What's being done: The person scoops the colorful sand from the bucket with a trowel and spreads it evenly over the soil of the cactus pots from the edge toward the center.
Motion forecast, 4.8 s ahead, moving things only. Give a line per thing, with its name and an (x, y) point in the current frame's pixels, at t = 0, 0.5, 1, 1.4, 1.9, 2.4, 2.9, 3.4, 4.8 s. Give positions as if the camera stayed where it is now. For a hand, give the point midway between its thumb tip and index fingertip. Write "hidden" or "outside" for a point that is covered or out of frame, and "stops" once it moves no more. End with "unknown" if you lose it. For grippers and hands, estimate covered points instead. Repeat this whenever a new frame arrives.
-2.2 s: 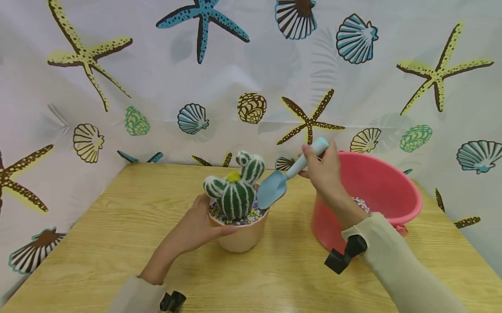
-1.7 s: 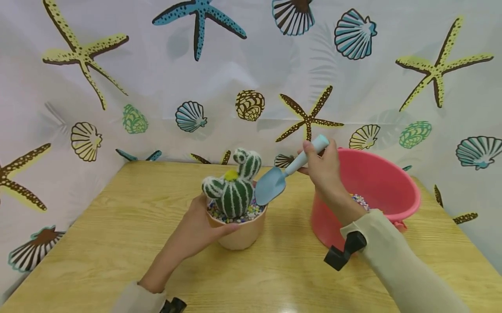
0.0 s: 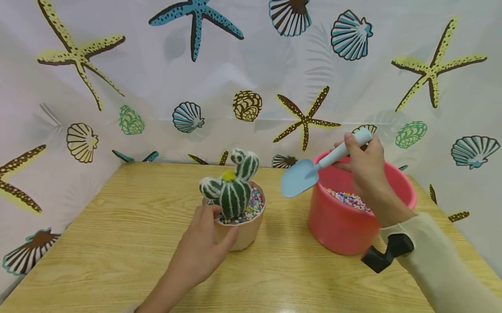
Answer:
light blue plastic trowel: (319, 166) (332, 161) (354, 157) (365, 157) (375, 160) (379, 168) (379, 172) (379, 176) (371, 182)
left hand: (220, 210) (236, 211) (255, 212) (267, 211) (280, 201) (291, 187) (299, 181) (307, 179) (308, 177)
right hand: (325, 137) (340, 132) (363, 131) (374, 131) (383, 135) (376, 141) (361, 145) (354, 153) (355, 159)

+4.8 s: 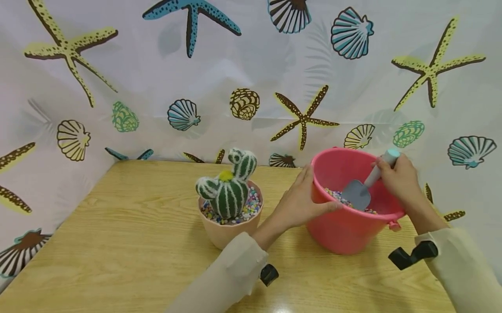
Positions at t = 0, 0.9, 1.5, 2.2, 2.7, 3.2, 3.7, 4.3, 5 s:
light blue plastic trowel: (369, 183) (370, 178) (359, 177) (361, 176) (367, 169) (367, 170) (365, 169) (364, 167) (359, 166)
left hand: (306, 178) (308, 179) (307, 179) (310, 178) (311, 179) (309, 179) (310, 179) (299, 185) (288, 194)
right hand: (353, 159) (358, 154) (347, 150) (363, 153) (374, 150) stops

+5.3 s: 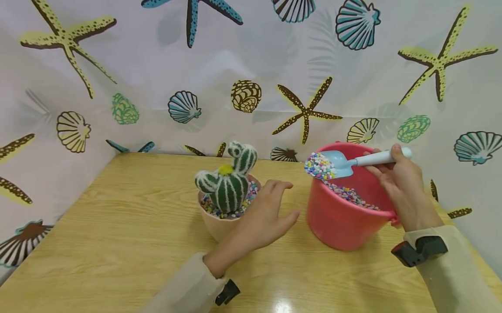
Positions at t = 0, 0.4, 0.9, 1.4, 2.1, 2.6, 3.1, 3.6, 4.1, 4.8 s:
light blue plastic trowel: (355, 162) (346, 161) (337, 161) (326, 162) (315, 165) (310, 167) stops
left hand: (278, 194) (266, 197) (250, 202) (233, 205) (210, 206) (197, 195) (204, 196) (214, 195) (212, 194) (208, 195)
right hand: (366, 144) (357, 142) (348, 141) (339, 141) (328, 143) (322, 144) stops

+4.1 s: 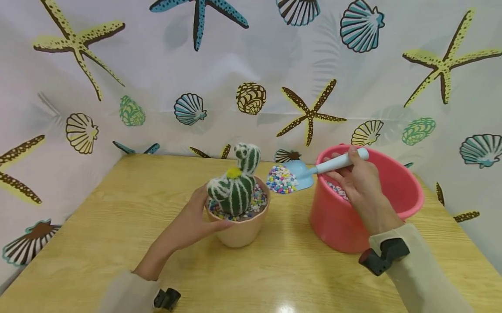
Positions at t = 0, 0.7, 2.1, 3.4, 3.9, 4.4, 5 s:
light blue plastic trowel: (315, 170) (314, 170) (301, 168) (297, 170) (296, 170) (295, 166) (288, 180)
right hand: (329, 146) (328, 146) (309, 143) (302, 141) (297, 139) (296, 139) (285, 146)

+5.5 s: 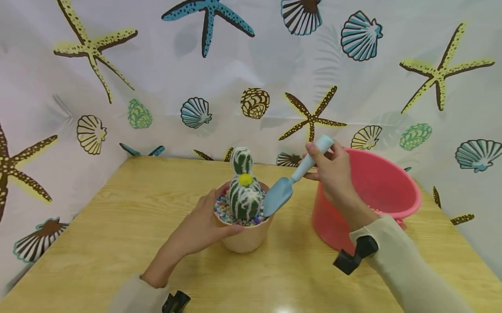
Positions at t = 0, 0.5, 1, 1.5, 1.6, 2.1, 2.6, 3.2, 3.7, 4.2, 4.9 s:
light blue plastic trowel: (294, 178) (292, 183) (308, 172) (337, 160) (342, 158) (367, 153) (376, 160) (371, 175) (375, 177) (373, 182) (377, 186)
right hand: (290, 146) (287, 149) (308, 139) (341, 130) (349, 128) (375, 126) (385, 132) (371, 147) (373, 149) (362, 157) (372, 164)

